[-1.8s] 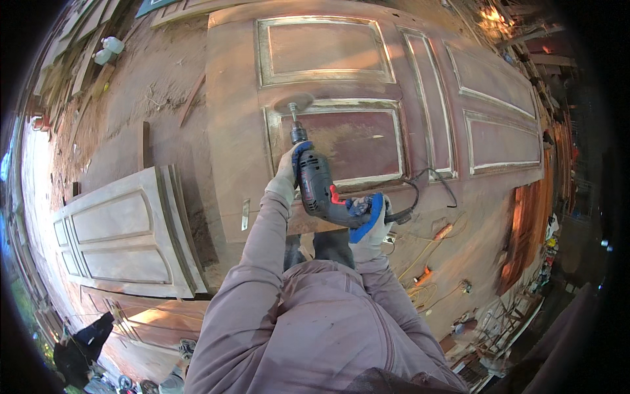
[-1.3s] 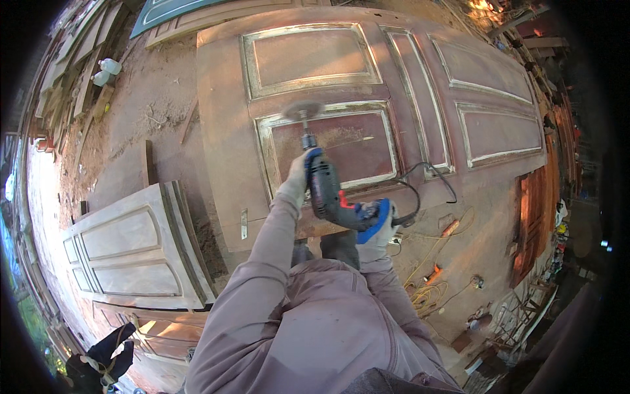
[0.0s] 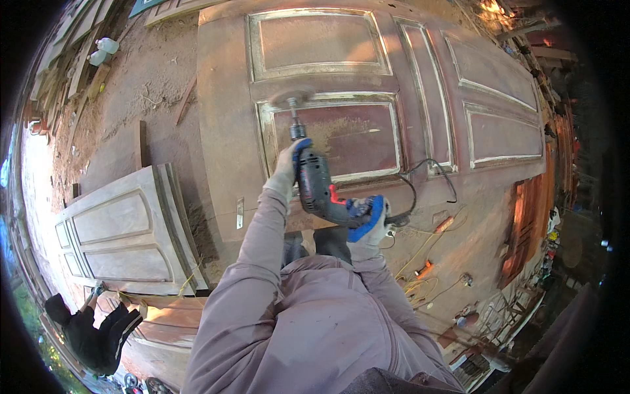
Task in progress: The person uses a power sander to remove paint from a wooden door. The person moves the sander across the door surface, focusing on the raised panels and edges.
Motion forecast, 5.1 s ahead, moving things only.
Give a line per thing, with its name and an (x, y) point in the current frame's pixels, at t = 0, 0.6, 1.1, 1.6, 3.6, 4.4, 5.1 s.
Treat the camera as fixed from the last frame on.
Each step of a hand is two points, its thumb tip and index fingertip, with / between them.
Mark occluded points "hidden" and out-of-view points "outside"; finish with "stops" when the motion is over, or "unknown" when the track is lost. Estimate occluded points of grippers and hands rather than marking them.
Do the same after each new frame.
dark grey corded drill with sanding wheel: (315, 183) (311, 183) (310, 182) (365, 176) (363, 174) (341, 175) (304, 184)
left hand: (303, 140)/(308, 144) (299, 139)/(306, 143) (297, 138)/(304, 142) (356, 131)/(361, 137) (351, 135)/(354, 141) (330, 132)/(334, 136) (291, 140)/(295, 145)
right hand: (378, 198)/(373, 201) (374, 197)/(371, 202) (373, 197)/(370, 201) (430, 192)/(421, 201) (438, 180)/(434, 183) (406, 188)/(399, 196) (372, 191)/(364, 200)

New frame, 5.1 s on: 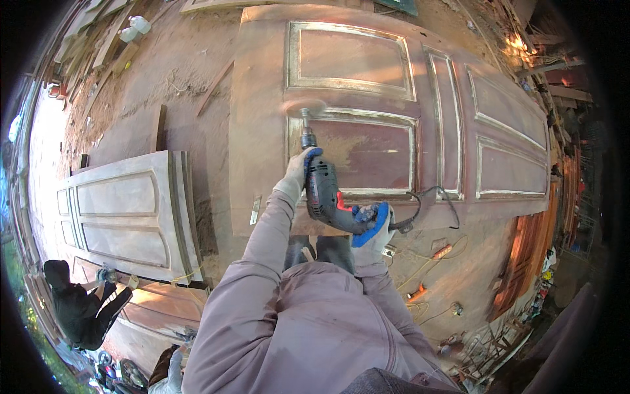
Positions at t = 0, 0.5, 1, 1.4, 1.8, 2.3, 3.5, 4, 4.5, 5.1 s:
dark grey corded drill with sanding wheel: (322, 190) (329, 189) (368, 171) (371, 185) (365, 161) (371, 184) (370, 188) (372, 185) (371, 187) (370, 172)
left hand: (315, 148)/(317, 153) (324, 149)/(327, 154) (349, 137)/(352, 143) (337, 166)/(343, 160) (332, 149)/(336, 143) (332, 168)/(338, 167) (339, 177)/(344, 172) (333, 166)/(339, 166) (334, 169)/(340, 167) (330, 154)/(337, 152)
right hand: (385, 205)/(376, 212) (388, 212)/(381, 216) (435, 162)/(430, 173) (431, 143)/(427, 150) (406, 122)/(403, 125) (403, 138)/(401, 146) (407, 141)/(404, 147) (405, 128)/(404, 134) (403, 127)/(403, 134) (410, 119)/(409, 125)

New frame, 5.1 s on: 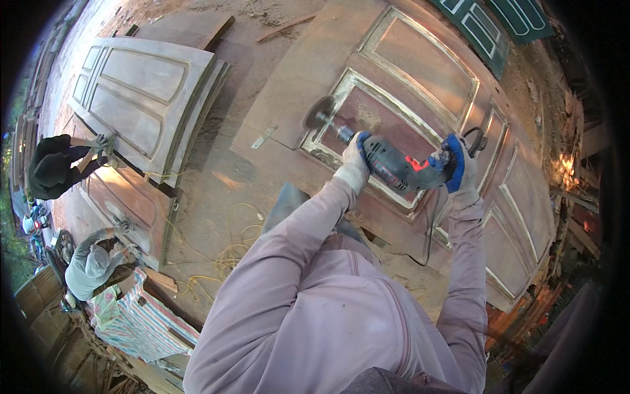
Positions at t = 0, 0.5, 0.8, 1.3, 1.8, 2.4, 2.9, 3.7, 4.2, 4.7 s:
dark grey corded drill with sanding wheel: (390, 164) (395, 156) (392, 164) (390, 163) (405, 136) (403, 148) (400, 151) (406, 133) (398, 150) (405, 139)
left hand: (362, 130)/(369, 133) (370, 124)/(374, 128) (367, 128)/(371, 132) (362, 133)/(368, 134) (377, 103)/(383, 107) (374, 118)/(379, 120) (370, 117)/(375, 119) (382, 99)/(385, 103) (369, 118)/(376, 121) (376, 108)/(381, 109)
right hand: (454, 136)/(450, 142) (460, 137)/(456, 143) (456, 143)/(454, 147) (454, 147)/(450, 149) (467, 116)/(462, 121) (463, 126)/(460, 130) (462, 125)/(460, 131) (468, 117)/(464, 120) (462, 124)/(460, 130) (465, 119)/(461, 124)

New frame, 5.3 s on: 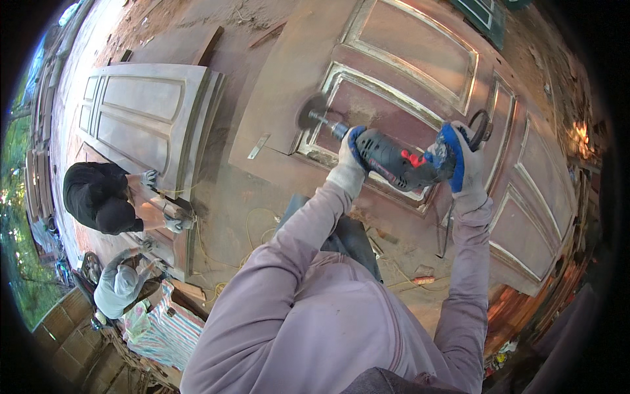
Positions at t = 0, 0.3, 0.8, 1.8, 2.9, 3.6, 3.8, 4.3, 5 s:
dark grey corded drill with sanding wheel: (385, 160) (383, 176) (398, 138) (383, 170) (385, 166) (358, 177) (368, 170) (390, 181) (342, 243)
left hand: (356, 130)/(363, 132) (358, 147)/(364, 149) (369, 108)/(375, 110) (357, 139)/(363, 142) (350, 138)/(361, 135) (345, 133)/(350, 137) (365, 124)/(368, 128) (396, 130)/(396, 137) (323, 201)/(329, 198)
right hand: (447, 129)/(443, 131) (446, 134)/(442, 135) (460, 101)/(456, 108) (447, 124)/(445, 128) (438, 119)/(436, 125) (421, 183)/(419, 186) (429, 200)/(423, 204) (447, 214)/(440, 218) (396, 285)/(388, 284)

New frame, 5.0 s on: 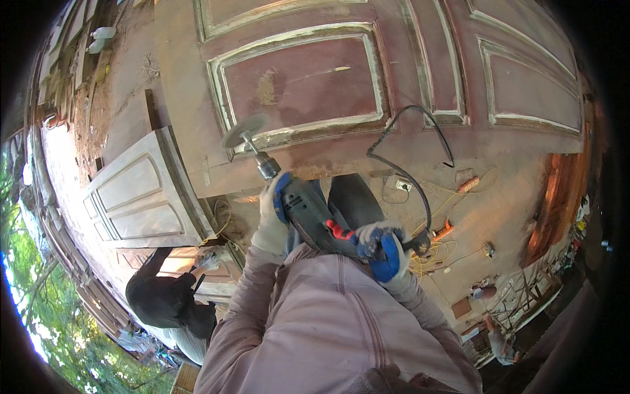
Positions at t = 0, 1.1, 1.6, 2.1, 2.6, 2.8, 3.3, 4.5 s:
dark grey corded drill with sanding wheel: (310, 215) (340, 221) (301, 237) (294, 230) (384, 220) (390, 214) (312, 215) (176, 222)
left hand: (281, 183)/(288, 175) (333, 192)/(334, 184) (284, 197)/(296, 190) (278, 187)/(289, 186) (374, 168)/(380, 170) (375, 165)/(382, 167) (293, 177)/(304, 175) (157, 189)/(171, 194)
right hand: (386, 234)/(376, 237) (420, 258)/(406, 266) (369, 260)/(352, 273) (340, 262)/(338, 262) (452, 250)/(437, 257) (451, 246)/(440, 252) (429, 213)/(444, 184) (301, 274)/(301, 275)

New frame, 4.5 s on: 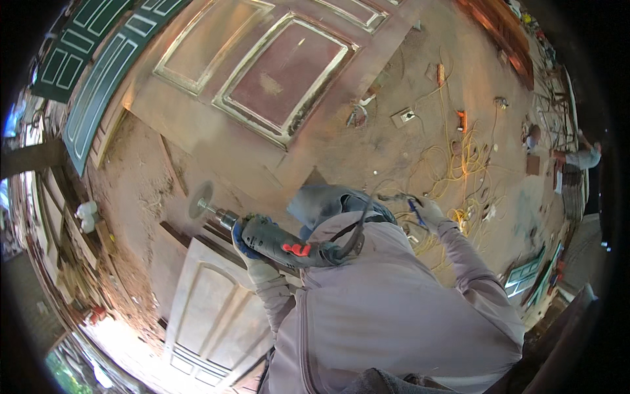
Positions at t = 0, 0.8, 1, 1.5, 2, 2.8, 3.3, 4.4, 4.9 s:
dark grey corded drill with sanding wheel: (275, 243) (187, 159) (191, 148) (208, 173) (235, 193) (232, 186) (216, 179) (220, 181) (221, 180)
left hand: (236, 225)/(253, 219) (178, 119)/(190, 129) (198, 106)/(204, 116) (228, 137)/(229, 145) (264, 158)/(262, 165) (260, 158)/(257, 160) (246, 151)/(245, 155) (255, 156)/(253, 161) (256, 156)/(253, 160)
right hand: (412, 201)/(413, 207) (375, 305)/(363, 312) (297, 347)/(288, 352) (192, 299)/(220, 310) (260, 251)/(256, 242) (250, 238)/(247, 234) (234, 232)/(227, 226) (230, 237)/(225, 229) (228, 233)/(223, 226)

